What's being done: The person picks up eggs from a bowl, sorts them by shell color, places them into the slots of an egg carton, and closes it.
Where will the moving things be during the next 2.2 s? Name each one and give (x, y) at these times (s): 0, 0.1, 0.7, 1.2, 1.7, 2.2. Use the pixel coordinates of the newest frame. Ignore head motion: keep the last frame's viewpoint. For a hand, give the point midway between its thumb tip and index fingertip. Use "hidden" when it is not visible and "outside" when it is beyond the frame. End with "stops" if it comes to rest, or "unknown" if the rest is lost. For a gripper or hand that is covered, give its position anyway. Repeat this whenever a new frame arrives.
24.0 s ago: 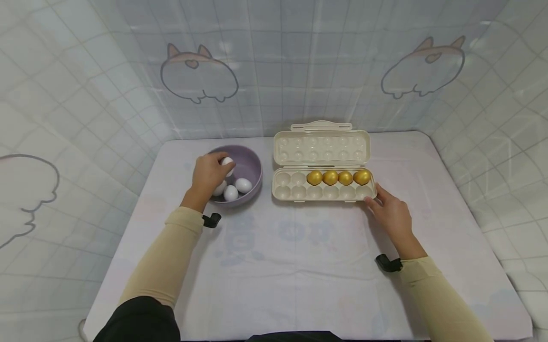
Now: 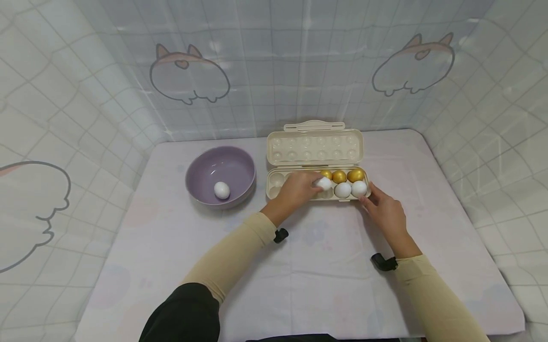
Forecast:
left hand: (317, 184) (318, 184) (317, 182) (308, 177) (290, 167) (256, 160)

